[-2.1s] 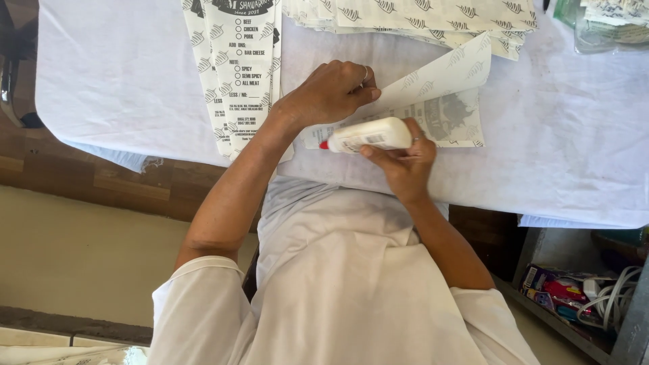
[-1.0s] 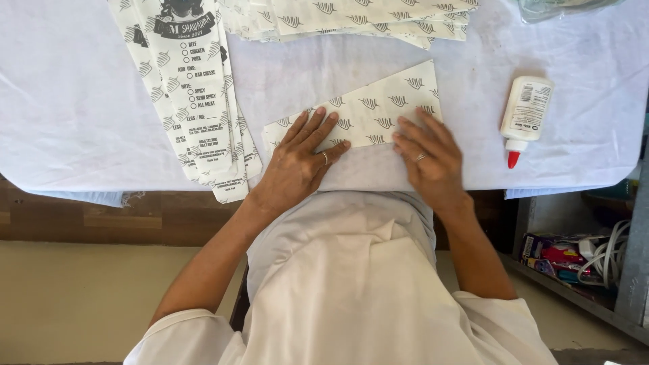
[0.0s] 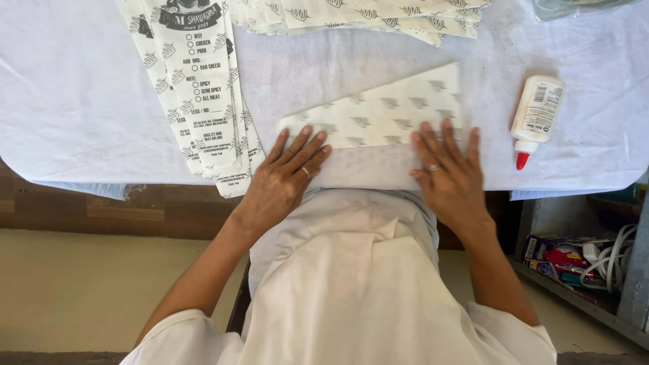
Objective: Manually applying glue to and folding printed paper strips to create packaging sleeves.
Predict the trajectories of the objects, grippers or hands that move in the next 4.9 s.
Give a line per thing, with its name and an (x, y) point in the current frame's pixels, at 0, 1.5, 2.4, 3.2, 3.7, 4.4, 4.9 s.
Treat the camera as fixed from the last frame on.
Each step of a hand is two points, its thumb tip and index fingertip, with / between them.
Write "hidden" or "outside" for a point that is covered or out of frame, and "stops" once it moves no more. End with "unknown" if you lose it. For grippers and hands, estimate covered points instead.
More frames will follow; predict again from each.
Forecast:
white glue bottle with red tip: (536, 115) (536, 115) (536, 115) (562, 121) (486, 154) (539, 148) (409, 148)
printed paper sleeve: (377, 114) (250, 84) (200, 83) (191, 66) stops
printed paper sleeve: hidden hidden (387, 131) (403, 123) (396, 128) (404, 126) (394, 122)
left hand: (319, 165)/(330, 149) (206, 73)/(194, 67) (206, 20)/outside (361, 146)/(346, 149) (353, 131)/(344, 134) (351, 120)/(341, 129) (350, 110)/(348, 119)
right hand: (407, 172)/(414, 131) (397, 28)/outside (422, 150)/(417, 128) (542, 149)/(568, 120) (468, 163)/(494, 147) (527, 149)/(554, 141) (399, 159)/(425, 136)

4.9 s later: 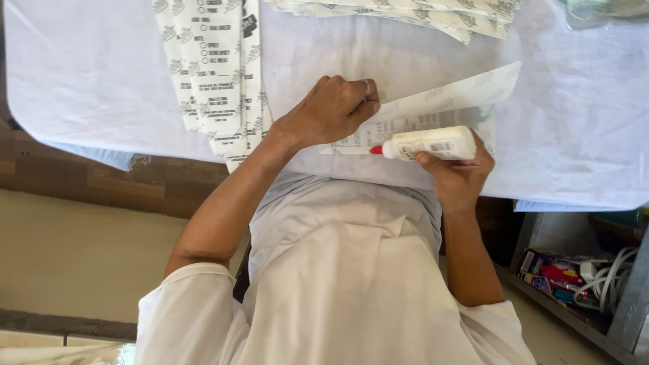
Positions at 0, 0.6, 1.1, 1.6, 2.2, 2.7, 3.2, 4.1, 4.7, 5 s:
white glue bottle with red tip: (428, 145) (531, 128) (563, 145) (563, 145) (563, 145) (563, 145) (563, 145) (564, 129) (598, 153) (511, 141)
printed paper sleeve: (416, 117) (415, 124) (412, 121) (415, 124) (400, 124) (330, 96) (221, 50) (212, 50) (221, 42) (221, 42)
printed paper sleeve: hidden hidden hidden hidden hidden hidden outside (408, 128) (412, 105) (417, 105)
left hand: (373, 100)/(369, 109) (371, 144)/(365, 140) (377, 148)/(383, 147) (368, 169)/(384, 149) (400, 181)/(404, 139) (278, 93)/(285, 82) (209, 48)/outside outside/(268, 2) (382, 139)/(379, 117) (374, 111)/(372, 112)
right hand: (415, 155)/(445, 135) (548, 126)/(580, 112) (471, 145)/(468, 144) (367, 193)/(382, 129) (396, 164)/(421, 93) (465, 13)/outside (445, 5)/(444, 3) (536, 140)/(543, 127) (591, 156)/(618, 142) (485, 150)/(527, 138)

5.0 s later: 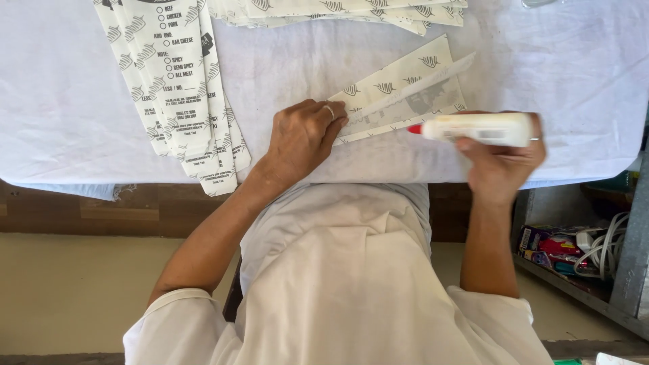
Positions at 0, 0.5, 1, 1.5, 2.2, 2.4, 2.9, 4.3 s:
white glue bottle with red tip: (479, 129) (552, 110) (475, 111) (342, 137) (524, 114) stops
printed paper sleeve: (383, 103) (385, 103) (381, 105) (379, 100) (370, 101) (372, 101) (365, 103) (360, 142)
left hand: (341, 115)/(339, 116) (338, 108)/(330, 111) (335, 103)/(329, 113) (334, 102)/(330, 112) (332, 128)/(333, 126) (331, 127)/(333, 128) (326, 158)/(332, 129) (358, 162)/(371, 149)
right hand: (456, 140)/(494, 124) (538, 107)/(575, 112) (464, 115)/(497, 108) (335, 146)/(360, 134) (462, 114)/(466, 112) (429, 124)/(424, 125) (394, 123)/(385, 88) (488, 57)/(477, 32)

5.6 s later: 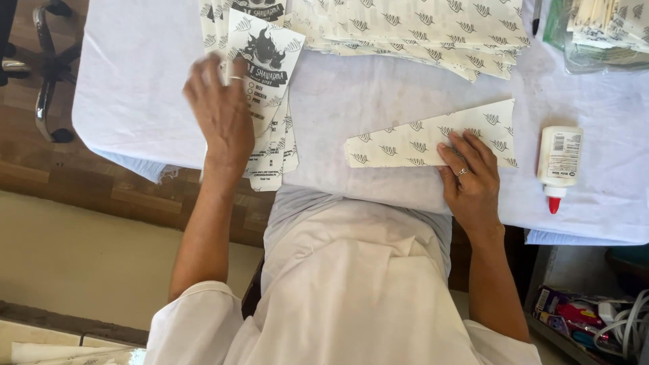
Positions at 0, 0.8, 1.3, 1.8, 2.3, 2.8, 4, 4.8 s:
white glue bottle with red tip: (559, 162) (559, 162) (559, 162) (559, 162) (562, 168) (494, 173) (414, 157) (557, 160)
printed paper sleeve: (253, 91) (272, 71) (263, 67) (254, 62) stops
printed paper sleeve: (434, 140) (399, 155) (398, 154) (400, 152) (404, 143) (422, 136) (414, 126) (410, 136)
left hand: (221, 104)/(238, 63) (275, 42)/(266, 14) unknown
right hand: (444, 157)/(442, 145) (391, 186)/(400, 164) (396, 181)/(400, 163) (406, 181)/(418, 157) (534, 173)/(606, 156) (486, 180)/(517, 172) (410, 162)/(434, 157) (570, 146)/(603, 133)

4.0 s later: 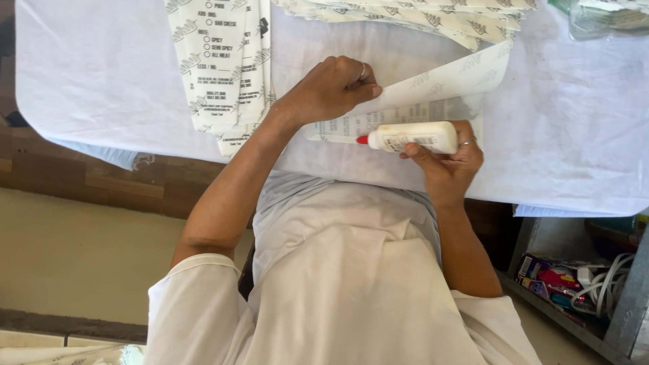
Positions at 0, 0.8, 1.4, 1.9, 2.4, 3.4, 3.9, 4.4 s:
white glue bottle with red tip: (412, 138) (559, 136) (551, 141) stops
printed paper sleeve: (411, 103) (406, 114) (404, 114) (400, 114) (401, 117) (243, 83) (232, 50) (216, 50)
printed paper sleeve: hidden hidden hidden hidden hidden (423, 2) (416, 117) (425, 127)
left hand: (376, 89)/(362, 103) (372, 138)/(379, 131) (374, 138)/(379, 138) (364, 151)/(379, 139) (383, 165)/(374, 121) (207, 63)/(206, 35) (254, 51)/(258, 9) (247, 23)/outside
right hand: (407, 143)/(431, 136) (573, 120)/(609, 106) (452, 141)/(448, 142) (416, 129)/(432, 82) (422, 139)/(457, 81) (450, 30)/(447, 17) (425, 146)/(427, 126) (428, 155)/(430, 136)

